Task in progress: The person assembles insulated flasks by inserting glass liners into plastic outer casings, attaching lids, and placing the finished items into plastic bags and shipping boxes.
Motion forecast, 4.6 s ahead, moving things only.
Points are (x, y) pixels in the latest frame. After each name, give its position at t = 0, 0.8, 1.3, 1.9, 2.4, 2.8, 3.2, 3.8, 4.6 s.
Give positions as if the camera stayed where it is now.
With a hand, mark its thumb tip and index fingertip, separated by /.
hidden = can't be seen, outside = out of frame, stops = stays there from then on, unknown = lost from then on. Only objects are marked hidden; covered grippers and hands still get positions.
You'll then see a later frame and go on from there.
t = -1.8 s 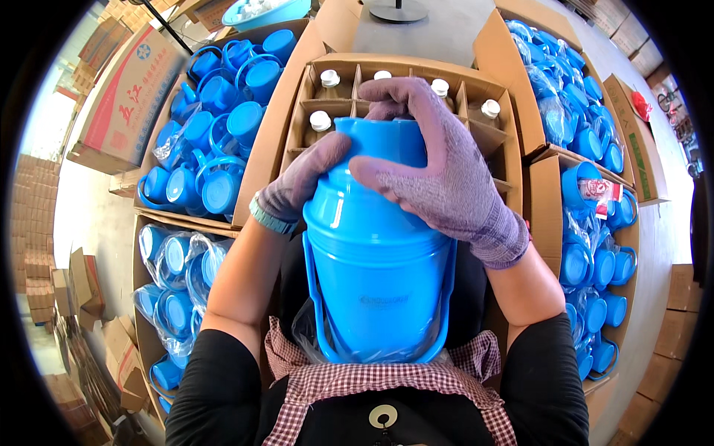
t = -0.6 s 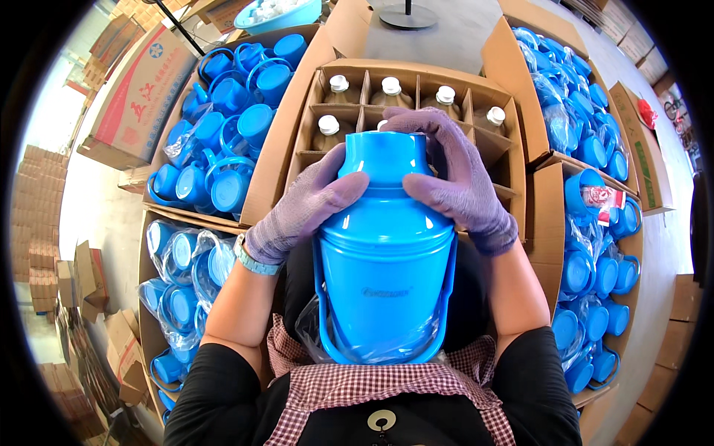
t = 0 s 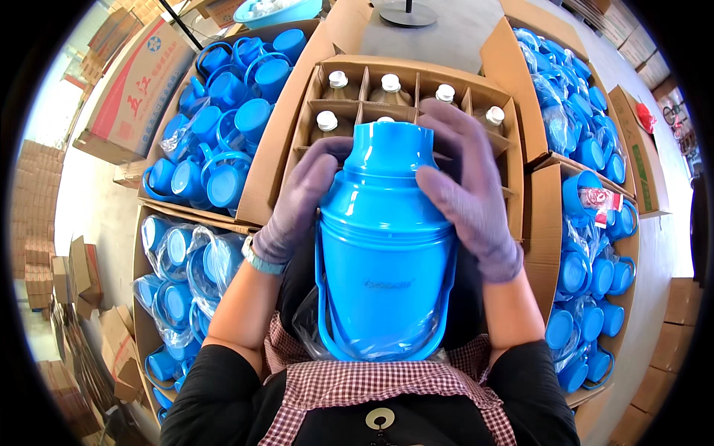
blue insulated flask: (386, 243) (380, 248) (364, 359) (362, 444) (393, 405) (400, 394) (396, 401) outside (305, 290)
left hand: (337, 162)/(355, 158) (333, 201)/(344, 188) (347, 236)/(376, 189) (340, 442)/(366, 344) outside/(406, 359) (411, 441)/(410, 348) (392, 439)/(394, 337) outside/(315, 363) (195, 310)/(228, 267)
right hand: (415, 200)/(423, 124) (416, 268)/(415, 227) (334, 435)/(214, 359) outside (485, 440)/(521, 374) (500, 411)/(538, 343) (498, 414)/(519, 354) outside (449, 349)/(442, 308)

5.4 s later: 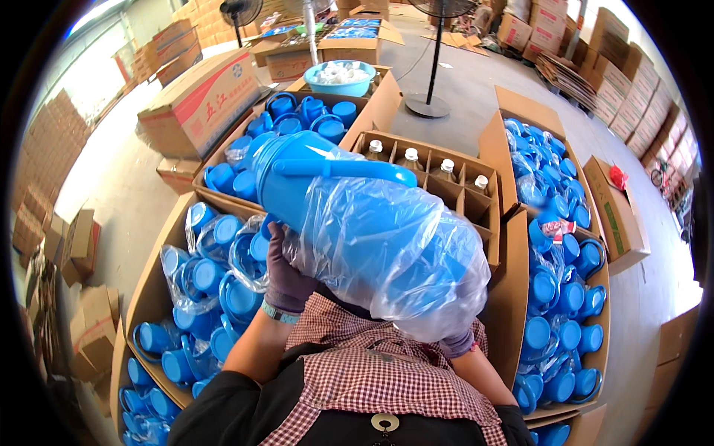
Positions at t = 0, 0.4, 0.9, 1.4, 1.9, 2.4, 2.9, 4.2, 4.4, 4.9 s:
blue insulated flask: (363, 229) (352, 215) (430, 282) (322, 344) (153, 348) (133, 313) (127, 320) (116, 325) (126, 321) (175, 307)
left hand: (271, 227)/(306, 213) (271, 229)/(297, 214) (286, 299)/(334, 262) (239, 380)/(224, 313) (167, 365)/(162, 343) (140, 339)/(137, 336) (134, 358)/(131, 346) (124, 365)/(122, 353) (137, 359)/(134, 346) (191, 327)/(189, 321)
right hand: (438, 284)/(425, 266) (439, 290)/(429, 274) (475, 271)/(482, 250) (319, 362)/(291, 292) (120, 337)/(102, 315) (176, 296)/(183, 291) (171, 296)/(169, 298) (178, 312)/(177, 289) (179, 297)/(178, 278) (186, 286)/(185, 276)

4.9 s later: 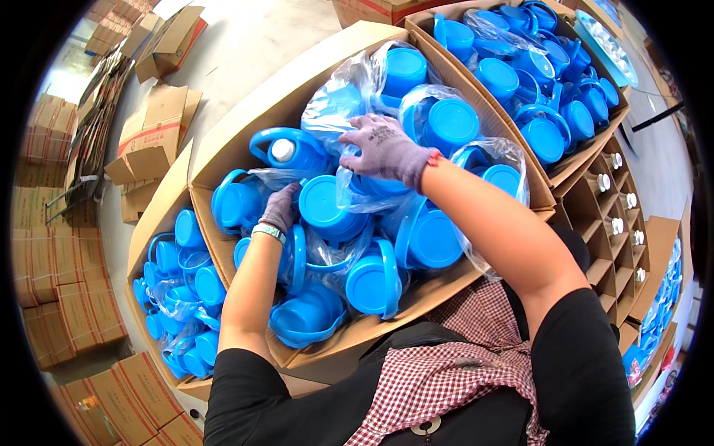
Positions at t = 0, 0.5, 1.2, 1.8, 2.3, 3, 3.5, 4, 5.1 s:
blue flask casing with handle: (340, 115) (330, 118) (311, 122) (367, 114) (644, 382) (558, 353) (549, 351) (551, 357) (591, 367)
blue flask shoulder piece: hidden hidden hidden (396, 56) hidden (584, 367) (585, 337) (563, 333) (655, 356)
blue cup lid: (340, 100) (335, 99) (324, 107) (396, 28) hidden (588, 396) (618, 402) (580, 349) (477, 416)
left hand: (302, 195)/(302, 184) (348, 87)/(333, 75) (314, 121)/(309, 115) (381, 40)/(383, 12) unknown
right hand: (345, 162)/(346, 140) (523, 265)/(524, 234) (551, 305)/(555, 281) (554, 329)/(560, 312) unknown

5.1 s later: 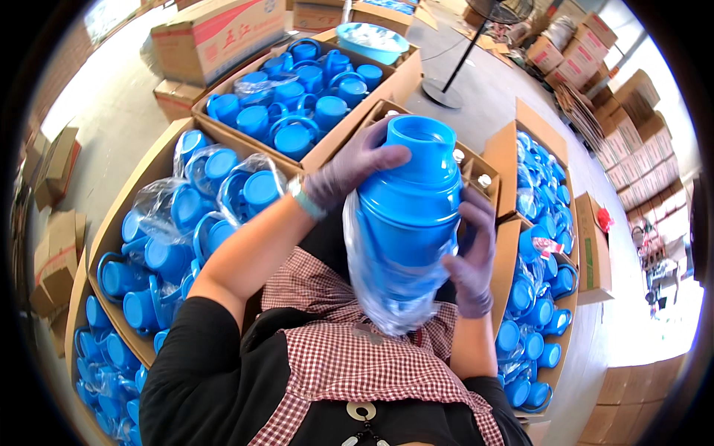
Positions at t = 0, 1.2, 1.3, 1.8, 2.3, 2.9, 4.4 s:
blue flask casing with handle: (402, 251) (381, 262) (380, 268) (398, 256) (399, 250) (391, 248) (402, 248)
blue flask shoulder piece: (415, 169) (421, 185) (423, 187) (430, 181) (434, 176) (434, 175) (433, 170)
left hand: (406, 151)/(427, 132) (402, 161)/(412, 176) (404, 168)/(411, 187) (385, 148)/(411, 152) (393, 127)/(416, 147) (421, 140)/(418, 114) (423, 141)/(437, 163)
right hand: (440, 263)/(459, 203) (456, 215)/(428, 213) (457, 231)/(432, 229) (486, 178)/(465, 165) (490, 179)/(463, 166) (478, 184)/(446, 173) (440, 184)/(470, 152)

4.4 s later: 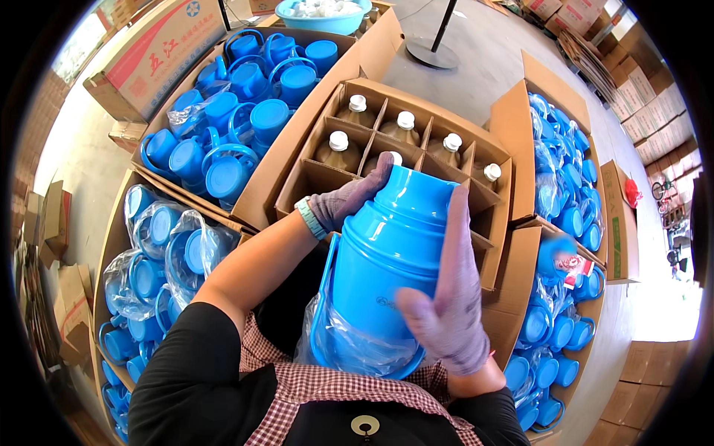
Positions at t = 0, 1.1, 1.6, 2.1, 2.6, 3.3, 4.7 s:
blue flask shoulder piece: (404, 221) (359, 142) (342, 116) (279, 198) (382, 115) (411, 213) (417, 225)
silver glass liner: (486, 180) (491, 177) (558, 142) (484, 145) (404, 228) hidden (432, 181)
left hand: (391, 160)/(422, 182) (325, 123)/(361, 122) (294, 77)/(361, 81) (333, 155)/(388, 121) (337, 79)/(381, 85) (400, 177)/(429, 173) (406, 225)/(399, 188)
right hand: (395, 295)/(467, 196) (482, 177)/(496, 167) (591, 119)/(611, 99) outside/(541, 14) (411, 189)/(421, 170) (438, 195)/(434, 147) (480, 243)/(450, 180)

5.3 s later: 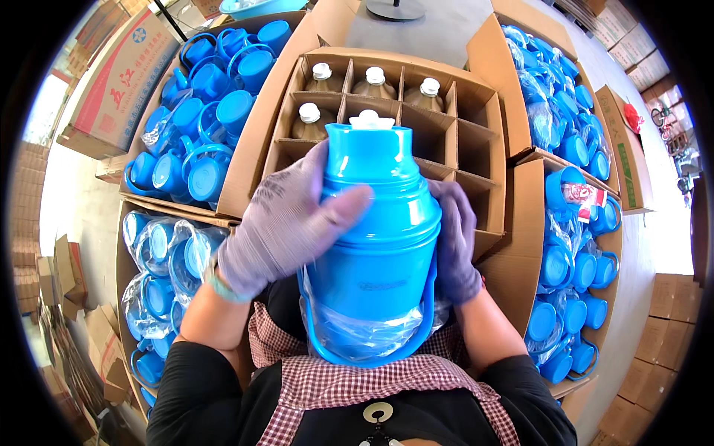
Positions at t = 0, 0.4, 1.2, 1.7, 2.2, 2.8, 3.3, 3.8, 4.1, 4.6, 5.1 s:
blue flask casing with handle: (370, 292) (369, 289) (377, 284) (380, 288) (367, 343) (303, 418) (313, 429) (338, 407) (327, 420) (305, 416) (321, 321)
blue flask shoulder piece: (374, 187) (372, 178) (382, 177) (381, 186) (386, 245) outside outside (432, 416) outside outside (213, 251)
silver glass liner: (371, 124) (377, 119) (393, 117) (386, 124) (426, 142) outside hidden hidden hidden outside (132, 179)
left hand: (365, 183)/(343, 144) (303, 174)/(333, 179) (311, 169)/(334, 173) (321, 213)/(313, 217) (349, 138)/(405, 149) (280, 438)/(330, 337) outside/(346, 364) (361, 429)/(366, 326) outside/(348, 361) outside/(307, 355) (202, 362)/(217, 314)
right hand: (435, 208)/(424, 186) (426, 243)/(430, 215) (429, 247)/(429, 221) (440, 220)/(446, 211) (397, 316)/(269, 179) outside outside (453, 423)/(477, 371) outside unknown

